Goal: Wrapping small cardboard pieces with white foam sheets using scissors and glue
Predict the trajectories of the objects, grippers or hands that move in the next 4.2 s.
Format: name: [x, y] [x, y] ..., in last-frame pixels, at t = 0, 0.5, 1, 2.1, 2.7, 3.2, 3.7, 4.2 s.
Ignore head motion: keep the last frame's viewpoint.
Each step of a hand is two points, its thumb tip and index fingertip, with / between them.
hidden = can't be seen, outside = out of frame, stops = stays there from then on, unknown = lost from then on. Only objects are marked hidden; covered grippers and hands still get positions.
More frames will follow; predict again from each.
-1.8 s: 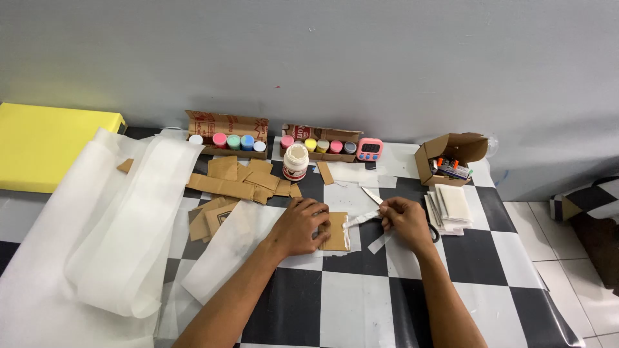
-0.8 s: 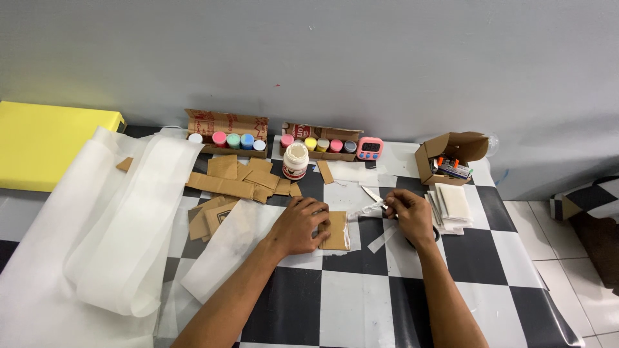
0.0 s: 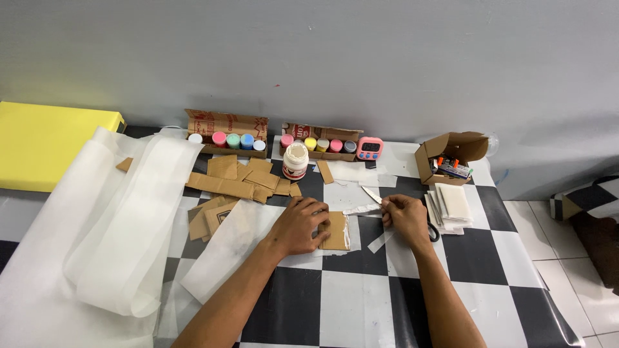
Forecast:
glue-coated applicator stick: [365, 209] [367, 209] [367, 217] [367, 225] [367, 237] [367, 240] [367, 234] [367, 239]
right hand: [383, 203]/[379, 202] [386, 206]/[381, 204] [388, 219]/[386, 215] [386, 228]/[383, 225] [384, 235]/[383, 235] stops

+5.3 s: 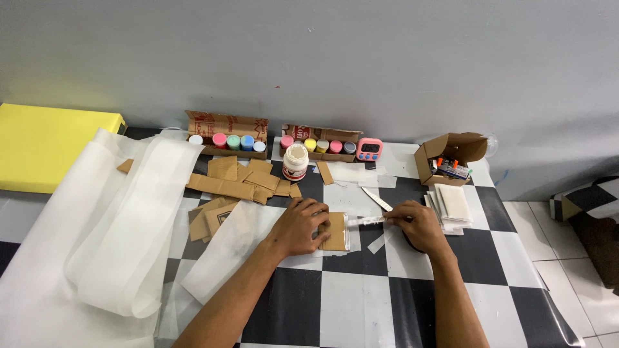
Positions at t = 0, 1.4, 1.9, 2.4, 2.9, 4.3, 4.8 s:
glue-coated applicator stick: [368, 220] [366, 227] [366, 214] [366, 235] [366, 206] [295, 146] [295, 146]
right hand: [388, 221]/[386, 218] [383, 225]/[382, 226] [383, 218]/[382, 215] [384, 233]/[383, 232] [384, 213]/[380, 214] [348, 184]/[346, 185] [355, 222]/[352, 209]

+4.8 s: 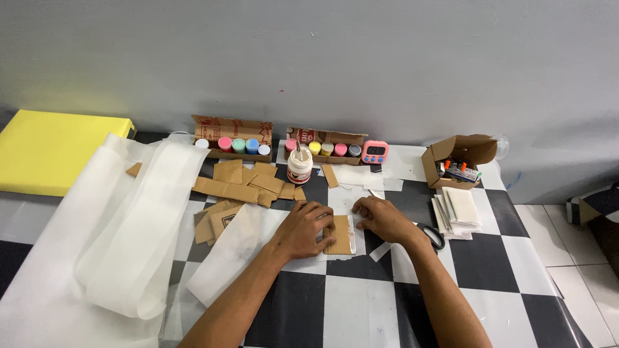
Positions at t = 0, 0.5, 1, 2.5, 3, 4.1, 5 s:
left hand: [334, 238]/[329, 228] [335, 238]/[332, 227] [336, 238]/[329, 228] [335, 237]/[332, 227] [334, 237]/[331, 227] [335, 237]/[334, 225] [332, 238]/[346, 237]
right hand: [360, 226]/[356, 213] [359, 220]/[359, 213] [358, 219]/[361, 217] [350, 226]/[352, 230] [357, 242]/[350, 237] [350, 250]/[354, 239] [351, 251]/[343, 209]

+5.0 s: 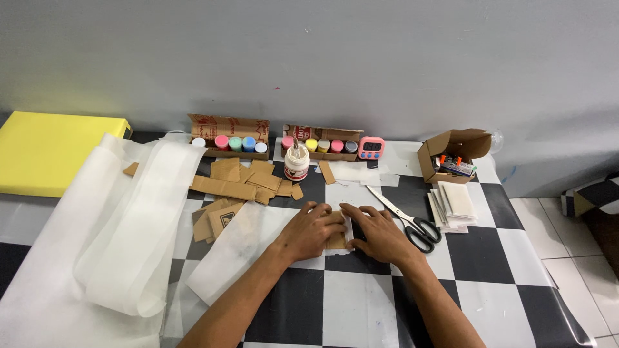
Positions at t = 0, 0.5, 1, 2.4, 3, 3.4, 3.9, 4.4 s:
left hand: [329, 234]/[343, 233] [327, 236]/[347, 241] [328, 239]/[349, 241] [329, 241]/[349, 239] [340, 239]/[343, 223] [330, 232]/[337, 218] [329, 226]/[320, 209] [311, 214]/[319, 206]
right hand: [348, 246]/[340, 205] [350, 245]/[341, 209] [348, 249]/[343, 207] [364, 227]/[359, 191] [350, 242]/[357, 236] [354, 241]/[353, 227] [342, 234]/[340, 226] [339, 231]/[337, 226]

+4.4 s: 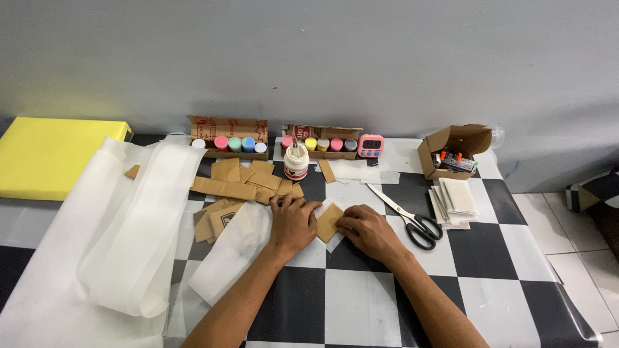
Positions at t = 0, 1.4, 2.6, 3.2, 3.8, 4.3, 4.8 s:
glue-coated applicator stick: [295, 146] [295, 146] [300, 147] [297, 147] [300, 148] [359, 155] [356, 215]
left hand: [312, 213]/[320, 205] [326, 223]/[321, 222] stops
right hand: [340, 229]/[338, 224] [372, 201]/[360, 196] [301, 144]/[304, 141] [299, 145]/[302, 144] [302, 138]/[306, 139] [382, 142]/[379, 146] [371, 195]/[370, 199]

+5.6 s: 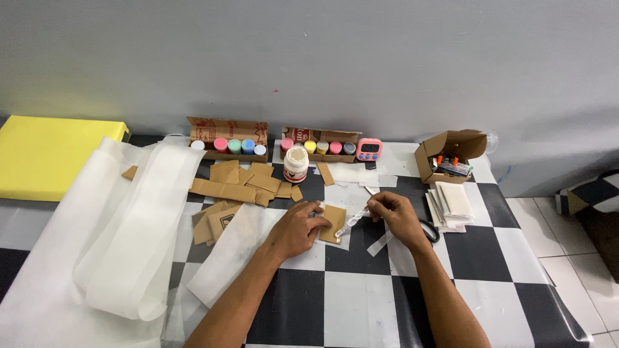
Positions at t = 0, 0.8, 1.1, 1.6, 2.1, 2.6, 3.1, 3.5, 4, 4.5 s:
glue-coated applicator stick: [353, 221] [355, 225] [358, 218] [355, 223] [354, 223] [366, 200] [341, 159] [303, 151] stops
right hand: [369, 203]/[367, 204] [369, 210]/[365, 206] [375, 203]/[372, 200] [369, 208]/[365, 206] [368, 208]/[364, 205] [385, 194]/[384, 188] [363, 154]/[363, 148] [310, 142]/[307, 143] [305, 148]/[304, 153] [313, 142]/[309, 146]

